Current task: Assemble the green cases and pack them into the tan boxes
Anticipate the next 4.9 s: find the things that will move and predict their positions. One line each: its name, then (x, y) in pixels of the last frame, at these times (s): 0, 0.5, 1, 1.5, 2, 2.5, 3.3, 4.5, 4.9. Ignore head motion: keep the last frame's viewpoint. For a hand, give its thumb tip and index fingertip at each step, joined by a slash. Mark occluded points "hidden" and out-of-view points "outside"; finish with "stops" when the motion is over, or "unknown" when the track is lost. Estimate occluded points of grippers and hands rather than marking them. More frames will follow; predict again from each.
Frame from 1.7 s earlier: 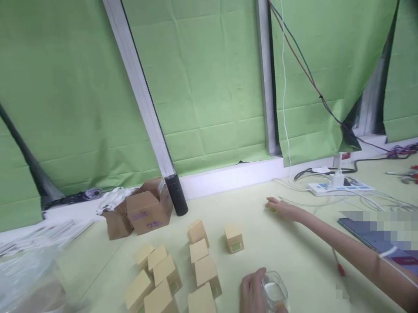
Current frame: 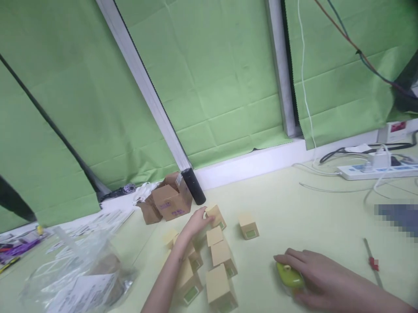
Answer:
tan box with green label: (215, 217) (316, 288) (306, 289) (302, 281) (296, 272) (297, 275) (299, 279) hidden (227, 225)
green case lid: (289, 276) (299, 235) (302, 257) hidden hidden hidden hidden hidden hidden
clear case body: (287, 286) (289, 240) (295, 270) hidden hidden hidden hidden hidden hidden
left hand: (216, 215)/(212, 211) (320, 302)/(313, 281) (302, 303)/(284, 280) (303, 301)/(294, 277) (302, 298)/(279, 262) (305, 300)/(291, 268) (306, 305)/(283, 261) unknown
right hand: (303, 294)/(275, 266) (301, 246)/(287, 223) (310, 283)/(288, 247) (303, 271)/(281, 250) (293, 264)/(279, 254) (290, 259)/(277, 258) (286, 256)/(284, 265) unknown

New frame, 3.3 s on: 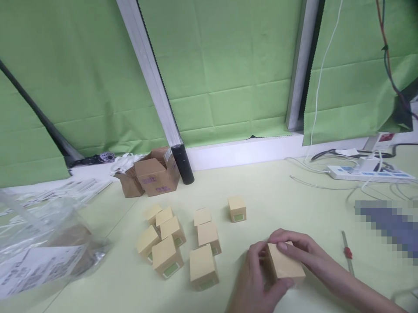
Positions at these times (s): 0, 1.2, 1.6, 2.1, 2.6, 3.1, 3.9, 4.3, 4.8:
tan box with green label: (237, 209) (237, 209) (237, 209) (237, 209) (237, 209) (263, 212) (274, 192) stops
tan box with green label: (285, 264) hidden (217, 207) (224, 224) (224, 224) (246, 207) (256, 187) stops
tan box with green label: (202, 217) (202, 217) (202, 217) (202, 217) (225, 217) (242, 182) stops
tan box with green label: (208, 237) (208, 237) (208, 237) (208, 237) (215, 239) (215, 214) (222, 197) stops
tan box with green label: (204, 267) (204, 267) (207, 272) (198, 266) (200, 248) (200, 219) (210, 201) (216, 188) (216, 188)
tan box with green label: (167, 258) (167, 258) (167, 258) (167, 258) (167, 258) (167, 258) (167, 258) (164, 274) (166, 245)
tan box with green label: (172, 230) (172, 230) (172, 230) (172, 230) (172, 230) (172, 230) (172, 230) (172, 230) (182, 230)

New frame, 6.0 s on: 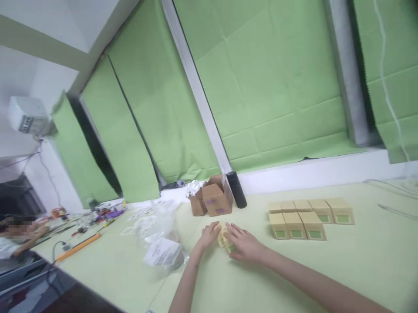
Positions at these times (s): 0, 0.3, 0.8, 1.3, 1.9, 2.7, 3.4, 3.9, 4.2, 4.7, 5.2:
tan box with green label: (221, 236) (236, 242) (263, 231) (327, 218) (327, 220) (327, 222) stops
tan box with green label: (295, 226) (295, 226) (295, 226) (295, 226) (296, 216) (290, 217) (293, 225) stops
tan box with green label: (279, 226) (279, 226) (279, 226) (279, 226) (278, 224) (277, 222) (279, 233) (276, 225) (280, 232) (288, 243) (312, 262)
tan box with green label: (313, 226) (313, 226) (313, 226) (313, 226) (313, 226) (308, 217) (310, 224) stops
tan box with green label: (229, 243) (259, 262) (337, 223) (346, 213) (350, 220) (350, 226) (369, 245) (357, 232) (351, 225) stops
left hand: (220, 225)/(218, 220) (238, 246)/(233, 231) (267, 234)/(262, 221) (344, 218)/(336, 199) (316, 221)/(292, 193) (292, 211)/(287, 201) (266, 204)/(266, 200) (270, 211)/(276, 214) unknown
right hand: (233, 256)/(224, 235) (268, 273)/(257, 261) (345, 229)/(331, 218) (372, 243)/(345, 199) (353, 225)/(345, 213) (314, 223)/(301, 202) (325, 221)/(313, 199) unknown

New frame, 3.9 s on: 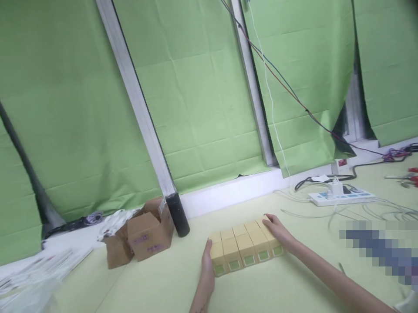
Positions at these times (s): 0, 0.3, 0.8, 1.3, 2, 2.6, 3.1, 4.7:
tan box with green label: (215, 237) (214, 241) (214, 241) (214, 241) (214, 241) (214, 241) (214, 241) (212, 253)
tan box with green label: (217, 258) (221, 266) (227, 280) (245, 294) (254, 301) (251, 296) (250, 296) hidden

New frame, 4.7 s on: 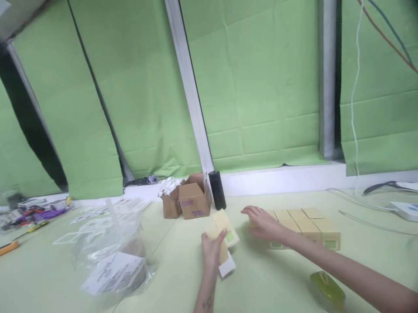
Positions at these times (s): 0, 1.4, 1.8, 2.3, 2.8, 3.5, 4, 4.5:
tan box with green label: (256, 226) (269, 253) (230, 224) (221, 221) (208, 234) (188, 253) stops
tan box with green label: (276, 241) (276, 241) (276, 241) (276, 241) (274, 234) (269, 236) (263, 247) (239, 229)
green-lidded clear case: hidden (265, 245) (276, 272) (280, 279) stops
green-lidded clear case: hidden hidden hidden hidden hidden hidden (258, 239) (282, 234)
right hand: (250, 232)/(243, 220) (269, 242)/(272, 250) (283, 263)/(283, 269) (237, 235)/(232, 238) (275, 237)/(271, 228) (274, 244)/(259, 229) (268, 244)/(263, 243) (290, 232)/(293, 238)

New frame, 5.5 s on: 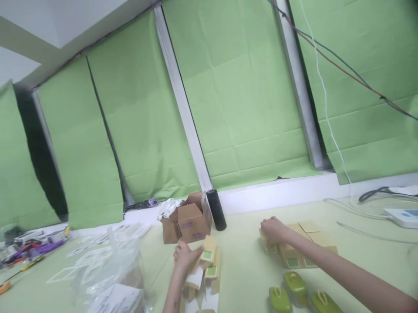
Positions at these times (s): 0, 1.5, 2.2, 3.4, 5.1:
tan box with green label: (268, 240) (269, 265) (253, 249) (235, 248) (237, 251)
tan box with green label: (291, 256) (291, 256) (291, 256) (297, 245) (296, 226)
green-lidded clear case: hidden (264, 257) hidden (322, 276) (322, 276)
left hand: (200, 243)/(179, 235) (253, 277)/(256, 259) (253, 245)/(256, 246) (238, 248)/(226, 226) (286, 232)/(266, 222)
right hand: (257, 233)/(255, 226) (273, 254)/(274, 262) (279, 261)/(258, 251) (284, 247)/(281, 236) (376, 255)/(377, 266)

